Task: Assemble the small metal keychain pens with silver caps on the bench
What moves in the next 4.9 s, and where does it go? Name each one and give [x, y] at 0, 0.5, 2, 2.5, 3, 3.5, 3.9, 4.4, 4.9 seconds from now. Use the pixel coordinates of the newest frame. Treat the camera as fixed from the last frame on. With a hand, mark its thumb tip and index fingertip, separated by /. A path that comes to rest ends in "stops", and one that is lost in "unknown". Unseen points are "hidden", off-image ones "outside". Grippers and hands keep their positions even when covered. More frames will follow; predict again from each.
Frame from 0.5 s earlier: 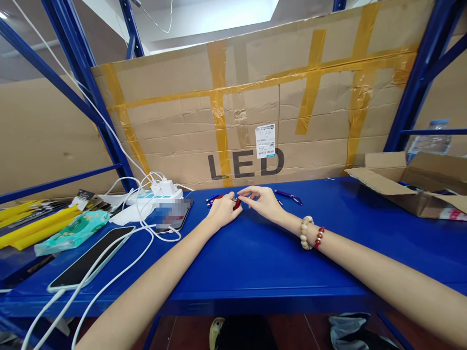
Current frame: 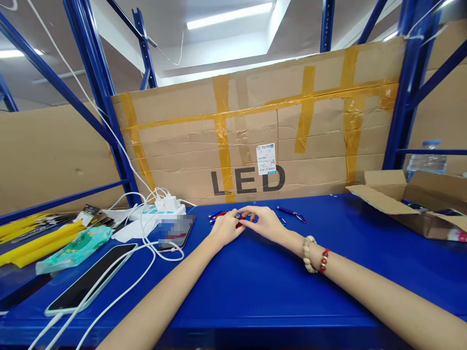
red metal keychain pen barrel: [239, 224] [223, 207] [225, 208] [225, 207] [227, 209] [239, 217] [239, 219] stops
left hand: [242, 223]/[241, 224] [227, 205]/[226, 213] [243, 211]/[234, 209] [245, 206]/[233, 210] [245, 207]/[235, 212] [251, 224]/[246, 223] [248, 226]/[246, 224] [245, 223]/[244, 226] [239, 221]/[239, 227]
right hand: [242, 221]/[237, 212] [259, 199]/[255, 197] [245, 217]/[242, 215] [245, 213]/[244, 211] [246, 212]/[244, 213] [246, 212]/[243, 212] [244, 212]/[241, 214] [243, 217]/[241, 218] [243, 219]/[242, 221]

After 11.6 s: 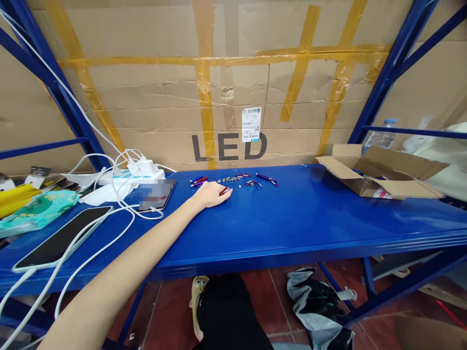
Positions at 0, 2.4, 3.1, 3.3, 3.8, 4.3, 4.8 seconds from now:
left hand: [232, 190]/[219, 199] [231, 191]/[219, 200] [225, 180]/[217, 193] [227, 181]/[218, 191] [230, 186]/[221, 194] stops

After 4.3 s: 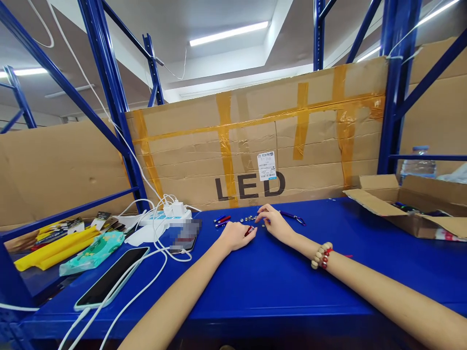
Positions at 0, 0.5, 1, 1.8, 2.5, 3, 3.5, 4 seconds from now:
right hand: [270, 221]/[255, 224] [267, 224]/[257, 219] [259, 224]/[257, 216] [258, 224]/[254, 212] [256, 222]/[254, 214] [257, 226]/[254, 216] [258, 225]/[254, 215] [265, 219]/[259, 213]

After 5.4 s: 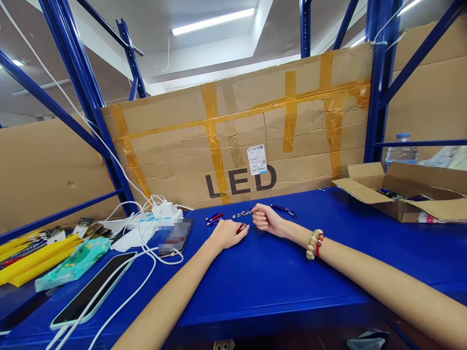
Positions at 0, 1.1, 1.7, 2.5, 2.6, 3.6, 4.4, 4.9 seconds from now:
right hand: [252, 209]/[265, 214] [256, 205]/[259, 216] [255, 220]/[255, 221] [255, 221]/[250, 220] [255, 221]/[250, 219] [253, 222]/[250, 223] stops

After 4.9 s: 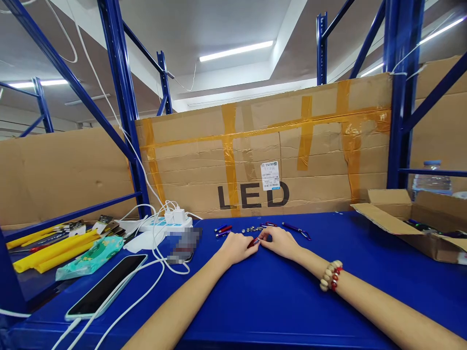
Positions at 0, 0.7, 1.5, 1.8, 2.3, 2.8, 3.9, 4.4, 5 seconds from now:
left hand: [256, 244]/[250, 248] [256, 245]/[250, 250] [254, 238]/[246, 248] [253, 235]/[244, 243] [251, 235]/[245, 242] [251, 237]/[247, 243] [256, 245]/[249, 252] stops
right hand: [262, 240]/[259, 241] [262, 242]/[260, 242] [260, 241]/[259, 242] [259, 232]/[257, 233] [253, 230]/[249, 231] [252, 233]/[251, 234] [260, 239]/[256, 230] [260, 238]/[257, 232] [258, 241]/[253, 230]

